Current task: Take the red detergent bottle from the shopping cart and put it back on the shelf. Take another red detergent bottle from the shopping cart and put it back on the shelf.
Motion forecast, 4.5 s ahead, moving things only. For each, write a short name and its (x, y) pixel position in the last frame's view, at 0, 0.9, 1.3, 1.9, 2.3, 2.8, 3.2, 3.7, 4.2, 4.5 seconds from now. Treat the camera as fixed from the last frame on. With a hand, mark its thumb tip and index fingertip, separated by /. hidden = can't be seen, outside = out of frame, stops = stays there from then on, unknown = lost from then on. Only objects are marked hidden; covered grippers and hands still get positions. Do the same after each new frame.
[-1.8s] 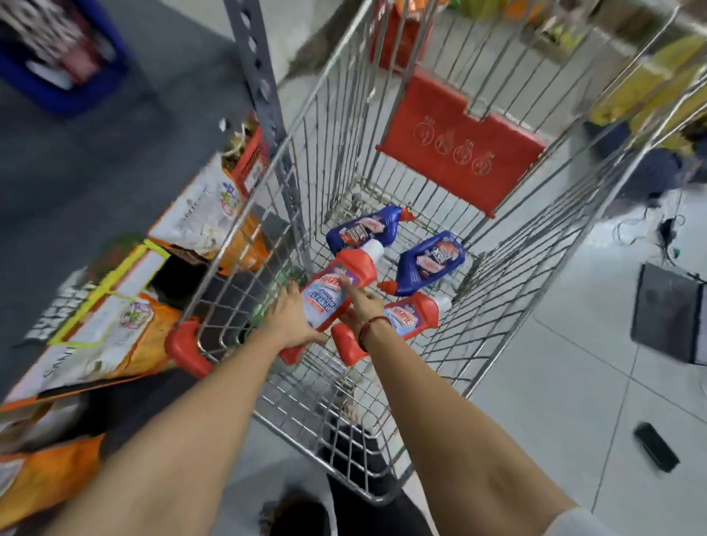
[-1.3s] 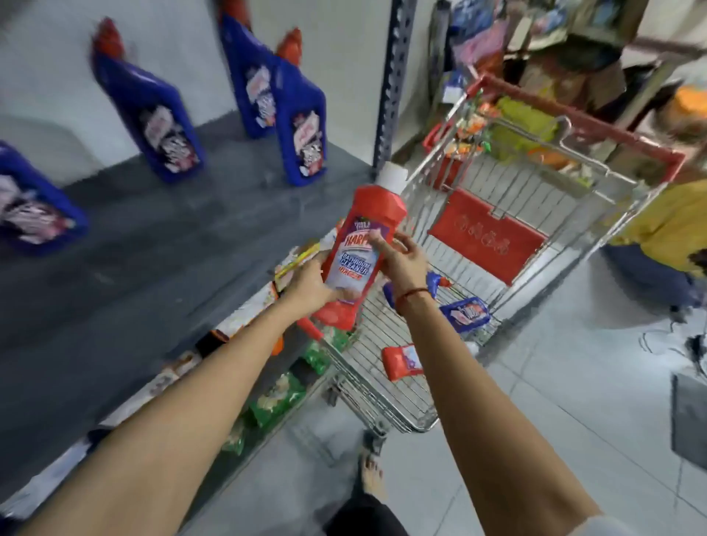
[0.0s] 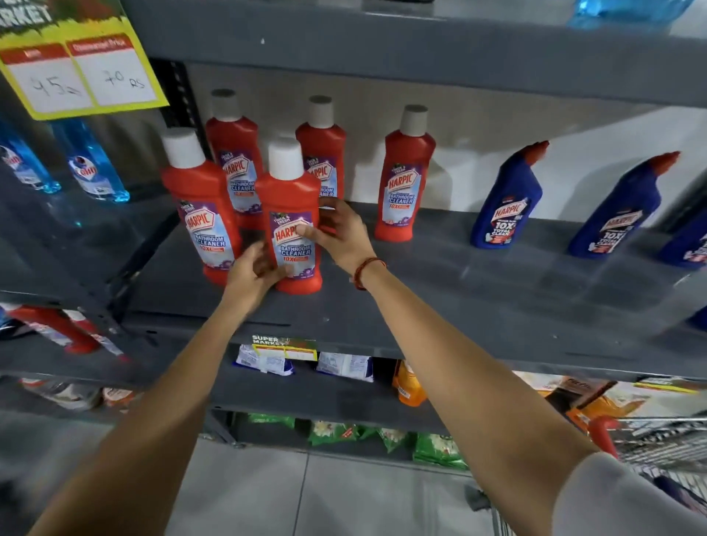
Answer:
red detergent bottle: outside outside outside outside outside (450, 227) (392, 232) (391, 241) stops
left hand: (292, 268)/(278, 243) outside outside/(655, 532) outside/(691, 524) outside/(700, 393) (447, 299)/(431, 279) (389, 295)/(378, 276) (506, 325)/(476, 299) outside (694, 535)/(683, 518)
right hand: (298, 229)/(312, 208) outside unknown

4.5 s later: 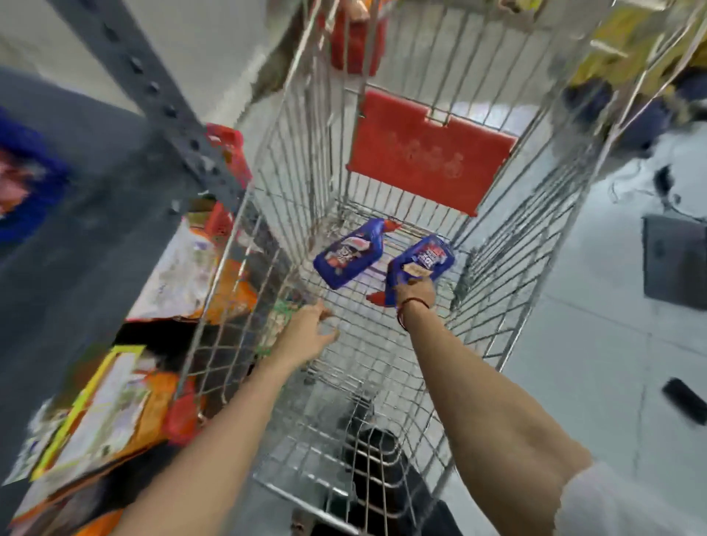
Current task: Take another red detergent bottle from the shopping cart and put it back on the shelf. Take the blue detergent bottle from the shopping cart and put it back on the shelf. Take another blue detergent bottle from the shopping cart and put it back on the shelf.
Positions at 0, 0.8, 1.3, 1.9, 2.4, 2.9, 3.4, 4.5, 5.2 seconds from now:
blue detergent bottle: (419, 264) (421, 284) (323, 291) outside hidden hidden hidden hidden hidden
blue detergent bottle: (350, 253) (350, 253) (350, 253) (350, 253) (350, 253) (350, 253) (350, 253) (351, 233) outside
left hand: (339, 331)/(329, 316) (378, 303)/(373, 304) (326, 345)/(307, 316) outside outside outside (283, 318)/(273, 290) (348, 279)/(319, 236) outside
right hand: (398, 286)/(405, 284) (400, 292)/(391, 285) (307, 305)/(311, 272) unknown

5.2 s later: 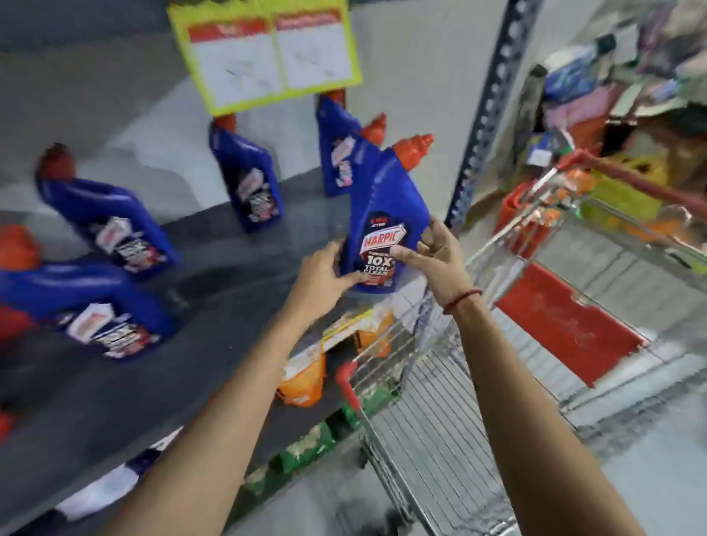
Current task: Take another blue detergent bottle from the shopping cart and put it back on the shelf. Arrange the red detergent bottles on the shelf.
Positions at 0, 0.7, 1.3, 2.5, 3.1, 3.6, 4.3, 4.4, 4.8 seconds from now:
blue detergent bottle: (88, 309) (88, 309) (88, 309) (83, 303) (137, 291) (125, 295) (99, 304) stops
blue detergent bottle: (384, 224) (260, 244) (289, 230) (298, 230) stops
left hand: (369, 277)/(354, 246) (263, 292)/(249, 273) (290, 280)/(277, 269) (117, 354)/(101, 332) (160, 339)/(149, 327) (134, 353)/(124, 336) outside outside outside
right hand: (393, 258)/(404, 223) (285, 287)/(290, 250) (308, 276)/(311, 248) (135, 340)/(150, 292) (182, 338)/(189, 296) (182, 335)/(206, 298) outside outside outside

